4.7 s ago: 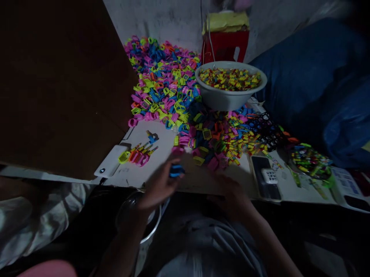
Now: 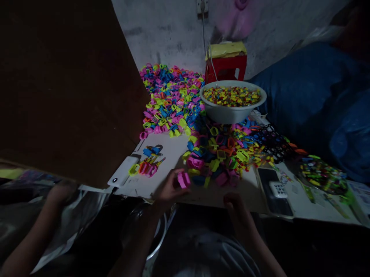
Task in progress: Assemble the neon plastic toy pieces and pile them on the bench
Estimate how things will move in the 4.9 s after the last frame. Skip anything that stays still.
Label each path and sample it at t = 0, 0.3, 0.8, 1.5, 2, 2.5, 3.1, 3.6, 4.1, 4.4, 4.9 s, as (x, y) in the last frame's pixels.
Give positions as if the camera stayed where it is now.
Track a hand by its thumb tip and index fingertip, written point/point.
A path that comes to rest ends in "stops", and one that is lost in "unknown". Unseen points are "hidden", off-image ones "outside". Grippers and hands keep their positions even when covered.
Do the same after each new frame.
pink plastic toy shell: (193, 184) (211, 214) (207, 202) (210, 211) (207, 211) (208, 216) (207, 217) (179, 187) (161, 168) stops
right hand: (227, 204)/(224, 199) (217, 207)/(217, 201) (228, 213)/(223, 202) (228, 215)/(224, 214) (232, 215)/(229, 213) (230, 223)/(224, 222) (223, 228)/(222, 233) (226, 205)/(223, 192) (243, 188)/(240, 182) (243, 182)/(243, 181) (231, 207)/(226, 201)

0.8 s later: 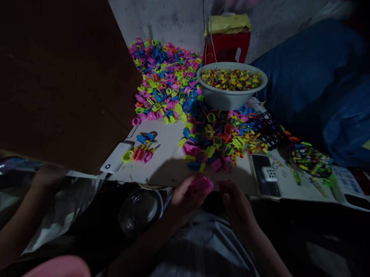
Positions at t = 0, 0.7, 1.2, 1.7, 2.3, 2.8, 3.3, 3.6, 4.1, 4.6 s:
pink plastic toy shell: (201, 185) (204, 194) (201, 194) (203, 198) (201, 199) (173, 173) (154, 155) stops
left hand: (208, 189)/(204, 175) (212, 201)/(209, 183) (210, 204)/(205, 184) (211, 207)/(209, 189) (211, 204)/(210, 195) unknown
right hand: (221, 195)/(217, 185) (221, 197)/(218, 196) (225, 197)/(223, 195) (223, 204)/(218, 203) (216, 208)/(215, 213) (219, 189)/(217, 177) (236, 173)/(233, 168) (236, 168)/(237, 167) (224, 190)/(220, 185) (221, 196)/(219, 191)

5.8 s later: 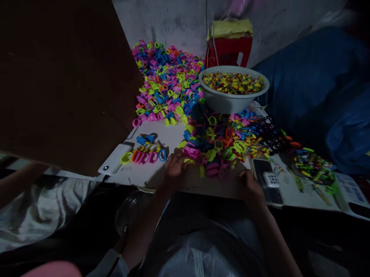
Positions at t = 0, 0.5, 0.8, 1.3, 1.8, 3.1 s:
yellow plastic toy shell: (188, 162) (199, 181) (210, 186) (207, 193) (206, 196) (141, 149)
left hand: (188, 163)/(188, 159) (203, 191)/(196, 177) (215, 197)/(209, 181) (217, 205)/(214, 181) (217, 206)/(213, 190) (186, 166)/(186, 166)
right hand: (238, 176)/(238, 175) (209, 202)/(205, 196) (222, 202)/(218, 193) (223, 198)/(222, 197) (220, 204)/(219, 205) (243, 180)/(242, 174)

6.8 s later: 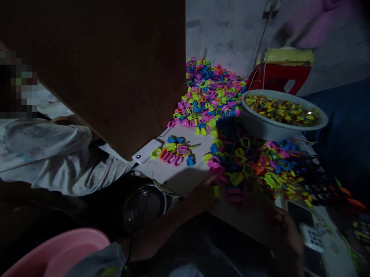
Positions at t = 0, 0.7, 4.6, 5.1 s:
right hand: (264, 211)/(268, 209) (240, 213)/(234, 201) unknown

